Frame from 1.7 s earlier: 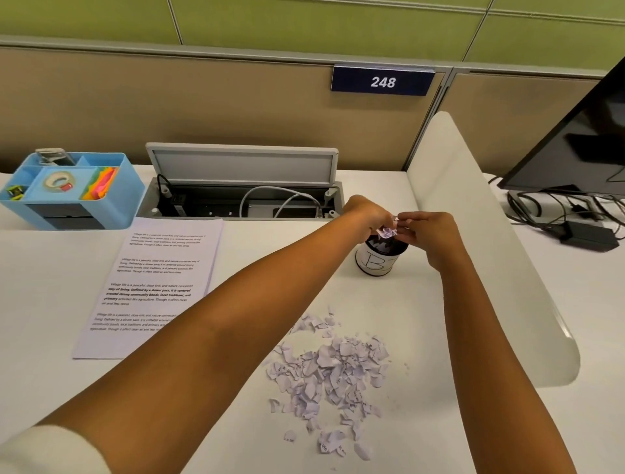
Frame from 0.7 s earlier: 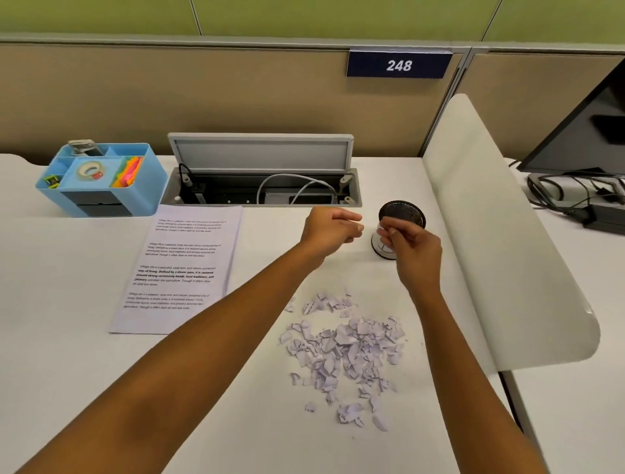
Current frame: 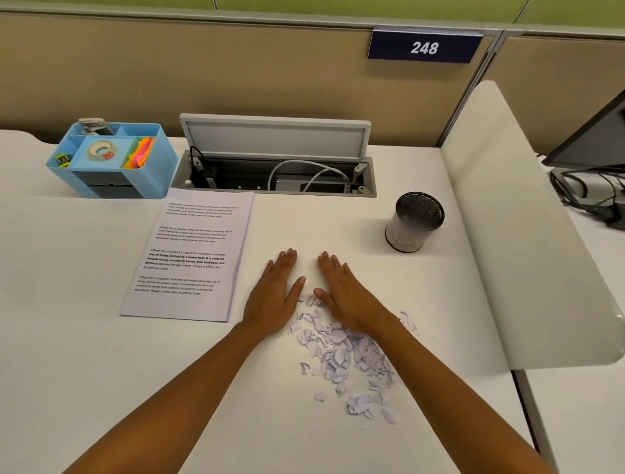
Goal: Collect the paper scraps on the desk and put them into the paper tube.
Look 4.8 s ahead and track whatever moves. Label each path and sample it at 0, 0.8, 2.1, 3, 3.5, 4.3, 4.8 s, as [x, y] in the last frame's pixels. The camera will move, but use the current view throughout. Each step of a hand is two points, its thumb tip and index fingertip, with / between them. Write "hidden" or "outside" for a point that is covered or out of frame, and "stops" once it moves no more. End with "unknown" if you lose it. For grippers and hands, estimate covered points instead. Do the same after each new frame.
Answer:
pile of white paper scraps: [347, 350] [346, 347] [340, 360] [344, 368] [339, 365] stops
pinch of white paper scraps: hidden hidden hidden [350, 292] [421, 211] hidden hidden
left hand: [300, 278]/[292, 250] [295, 277]/[294, 255] [292, 283]/[293, 262] stops
right hand: [317, 288]/[323, 256] [319, 293]/[309, 267] [334, 310]/[313, 292] [351, 292]/[349, 292] [420, 207]/[418, 209] [407, 215]/[405, 208] [326, 296]/[339, 267]

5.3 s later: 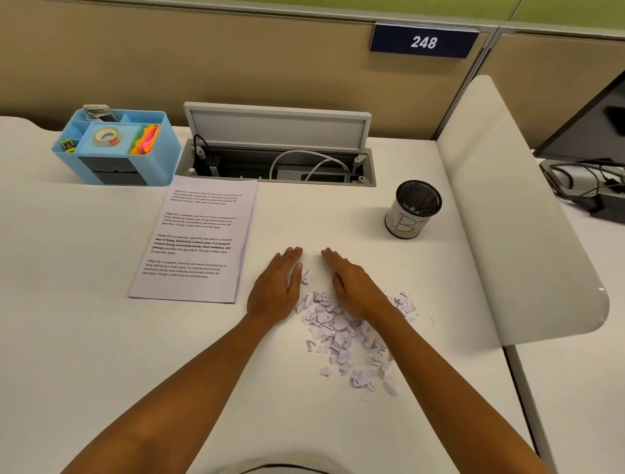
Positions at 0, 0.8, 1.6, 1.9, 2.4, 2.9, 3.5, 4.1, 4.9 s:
pile of white paper scraps: [344, 332] [343, 332] [339, 329] [340, 328] [358, 331] [358, 331] [358, 331] [358, 331] [343, 336]
pinch of white paper scraps: hidden hidden hidden [339, 299] [368, 275] [424, 195] hidden hidden hidden
right hand: [335, 272]/[326, 249] [365, 288]/[353, 274] [343, 307]/[330, 290] [345, 302]/[337, 295] [365, 267]/[360, 269] [428, 186]/[422, 191] [425, 198]/[425, 189] [428, 187]/[430, 186] [345, 301]/[339, 276]

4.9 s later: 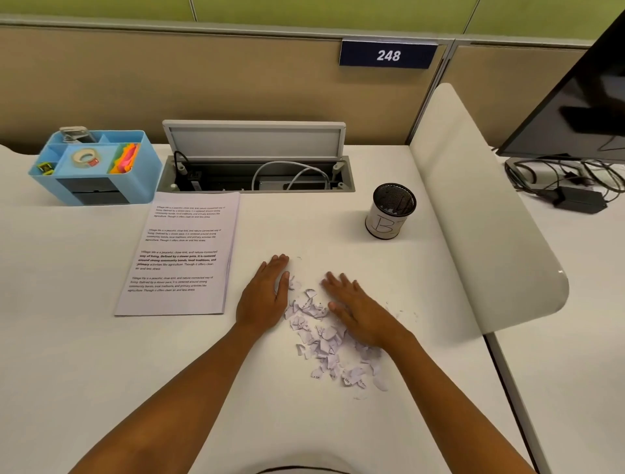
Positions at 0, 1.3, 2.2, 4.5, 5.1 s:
pile of white paper scraps: [332, 337] [336, 337] [344, 343] stops
handful of white paper scraps: hidden hidden [369, 295] [395, 204] [392, 208]
left hand: [283, 274]/[284, 256] [327, 308]/[336, 288] [322, 295]/[326, 291] [395, 188]/[394, 191] [394, 198]/[392, 192]
right hand: [331, 303]/[324, 279] [352, 319]/[345, 293] [371, 301]/[364, 293] [405, 193]/[409, 196] [396, 205]/[395, 198]

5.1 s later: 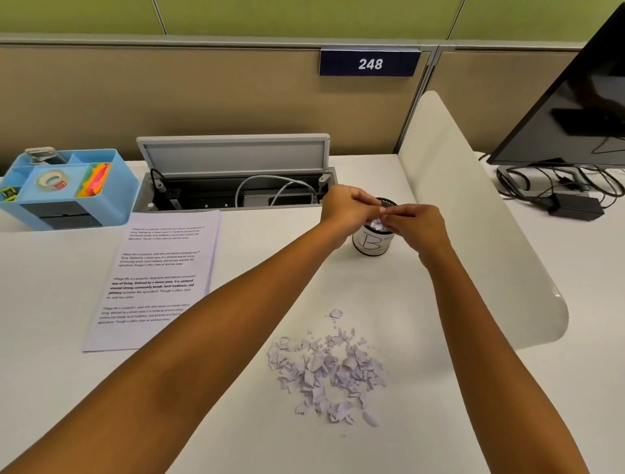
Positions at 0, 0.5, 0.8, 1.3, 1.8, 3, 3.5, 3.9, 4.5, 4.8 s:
pile of white paper scraps: [329, 373] [329, 373] [319, 371] [313, 377] [321, 372] [311, 371] [321, 379] stops
left hand: [379, 216]/[376, 210] [301, 296]/[308, 288] [277, 338]/[274, 309] [271, 338]/[274, 310] [271, 337]/[273, 311] [270, 337]/[272, 311] [271, 337]/[273, 310] [276, 330]/[278, 301] stops
right hand: [381, 223]/[380, 216] [357, 305]/[351, 295] [332, 324]/[353, 295] [302, 339]/[307, 308] [369, 356]/[378, 331] [331, 359]/[320, 345] [338, 338]/[333, 337] [363, 278]/[360, 277] [389, 210]/[388, 206] [395, 208]/[390, 208]

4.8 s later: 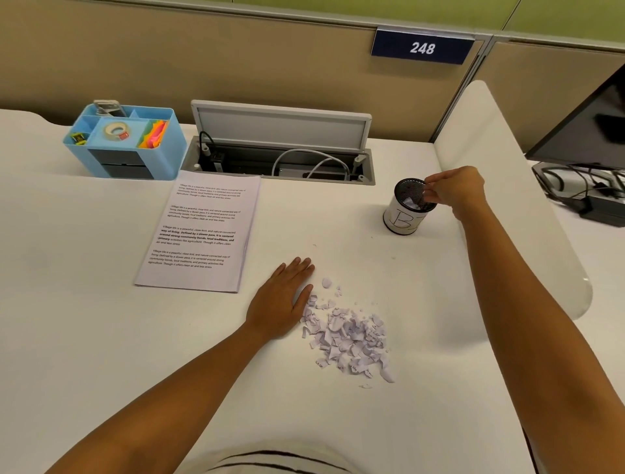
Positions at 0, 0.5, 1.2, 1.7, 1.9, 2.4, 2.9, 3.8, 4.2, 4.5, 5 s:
handful of white paper scraps: hidden hidden hidden hidden hidden hidden hidden hidden [347, 310] [370, 303] [382, 276]
left hand: [308, 284]/[311, 262] [307, 284]/[311, 262] [323, 247]/[320, 229] [324, 242]/[323, 222] [323, 242]/[323, 223] [321, 248]/[322, 230] [314, 270]/[318, 256] [334, 310]/[342, 299] [331, 307]/[336, 304] [323, 297]/[332, 294] [344, 270]/[345, 261]
right hand: [432, 188]/[427, 188] [426, 196]/[421, 187] [393, 261]/[401, 244] [353, 274]/[361, 242] [364, 261]/[383, 232] [338, 275]/[341, 245] [359, 289]/[348, 280] [349, 321]/[346, 315] [366, 311]/[356, 305] [373, 302]/[371, 294] [385, 277]/[378, 269]

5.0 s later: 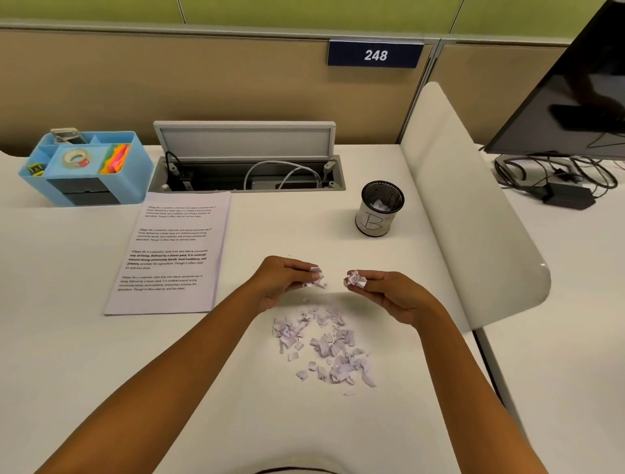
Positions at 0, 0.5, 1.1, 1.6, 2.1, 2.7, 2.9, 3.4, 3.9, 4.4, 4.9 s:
handful of white paper scraps: [355, 280] [390, 199] [387, 190] [381, 204] stops
left hand: [317, 278]/[318, 269] [348, 207]/[348, 202] [383, 187]/[379, 182] [368, 188]/[375, 181] [367, 229]/[362, 220] [298, 304]/[297, 280] [290, 319]/[277, 291] [311, 331]/[316, 302] [295, 335]/[308, 318] [290, 345]/[303, 332] [282, 327]/[297, 320]
right hand: [357, 281]/[351, 274] [390, 204]/[384, 199] [396, 192]/[393, 186] [401, 195]/[391, 191] [388, 232]/[381, 223] [362, 326]/[352, 304] [338, 329]/[351, 303] [325, 333]/[324, 303] [332, 345]/[326, 329] [330, 340]/[330, 329] [344, 320]/[337, 318]

